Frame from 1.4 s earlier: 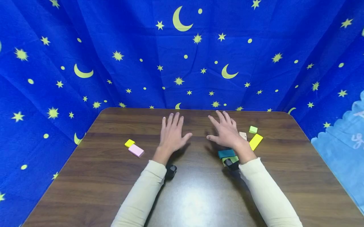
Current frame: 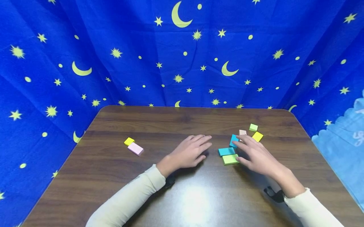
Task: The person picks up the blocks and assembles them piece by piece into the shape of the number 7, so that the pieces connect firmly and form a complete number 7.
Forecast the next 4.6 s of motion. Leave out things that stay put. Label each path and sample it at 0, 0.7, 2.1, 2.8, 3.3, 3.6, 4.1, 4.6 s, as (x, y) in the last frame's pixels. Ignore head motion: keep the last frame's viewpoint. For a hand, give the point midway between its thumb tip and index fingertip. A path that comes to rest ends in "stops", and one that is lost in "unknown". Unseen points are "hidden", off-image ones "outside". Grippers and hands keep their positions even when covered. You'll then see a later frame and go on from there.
teal rectangular block: (226, 151) (228, 151) (215, 158) (205, 165) (204, 167) stops
left hand: (207, 150) (221, 155) (217, 161) (207, 168) (202, 169) (201, 169) stops
right hand: (232, 150) (233, 161) (237, 162) (237, 161) (236, 161) (234, 160) (232, 161) (223, 156)

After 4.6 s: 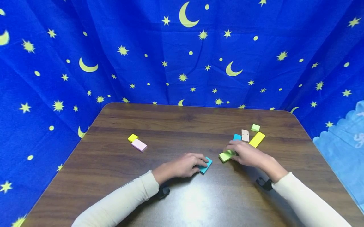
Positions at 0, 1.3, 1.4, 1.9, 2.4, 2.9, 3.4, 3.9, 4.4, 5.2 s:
light green rectangular block: (227, 156) (211, 155) stops
right hand: (226, 155) (210, 154) (210, 154) (209, 153) (211, 154) (211, 154) (210, 154) (210, 155) (232, 136) (236, 140)

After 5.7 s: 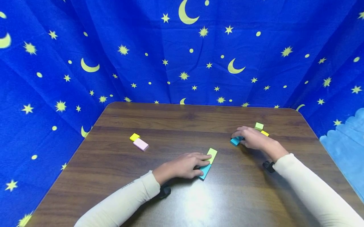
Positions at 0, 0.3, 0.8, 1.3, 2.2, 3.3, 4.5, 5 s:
teal rectangular block: (237, 140) (236, 140) (235, 139) (228, 140) (217, 144) (216, 147) stops
left hand: (206, 169) (206, 168) (206, 168) (206, 169) (206, 168) (207, 168) (210, 165) (211, 163)
right hand: (236, 139) (236, 139) (233, 139) (227, 138) (214, 143) (213, 146) stops

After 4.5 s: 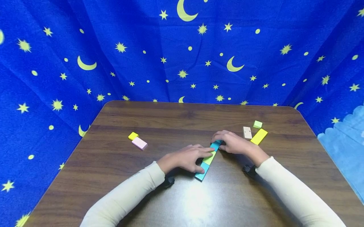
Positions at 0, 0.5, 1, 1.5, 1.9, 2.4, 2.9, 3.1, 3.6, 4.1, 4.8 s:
right hand: (214, 146) (214, 146) (214, 146) (218, 143) (236, 136) (245, 131) (246, 132) (246, 132) (258, 133) (258, 137) (260, 137)

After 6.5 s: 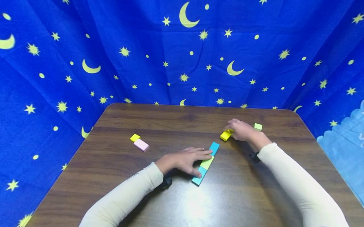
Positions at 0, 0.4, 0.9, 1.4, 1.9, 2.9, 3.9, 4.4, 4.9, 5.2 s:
long yellow block: (227, 134) (222, 136) stops
right hand: (227, 132) (221, 135) (218, 138) (218, 138) (217, 138) (217, 138) (233, 130) (250, 132) (253, 128) (255, 127)

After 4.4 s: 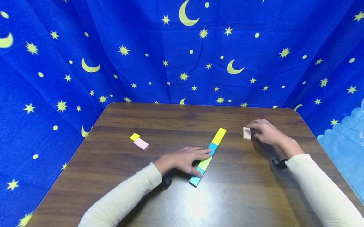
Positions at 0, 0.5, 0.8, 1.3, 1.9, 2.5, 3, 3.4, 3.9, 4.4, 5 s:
small light green block: (258, 126) (258, 126) (258, 127) (258, 126) (256, 122) (233, 120) (228, 123) (225, 124) stops
right hand: (250, 131) (253, 127) (255, 125) (255, 125) (253, 121) (232, 119) (227, 121) (224, 123) stops

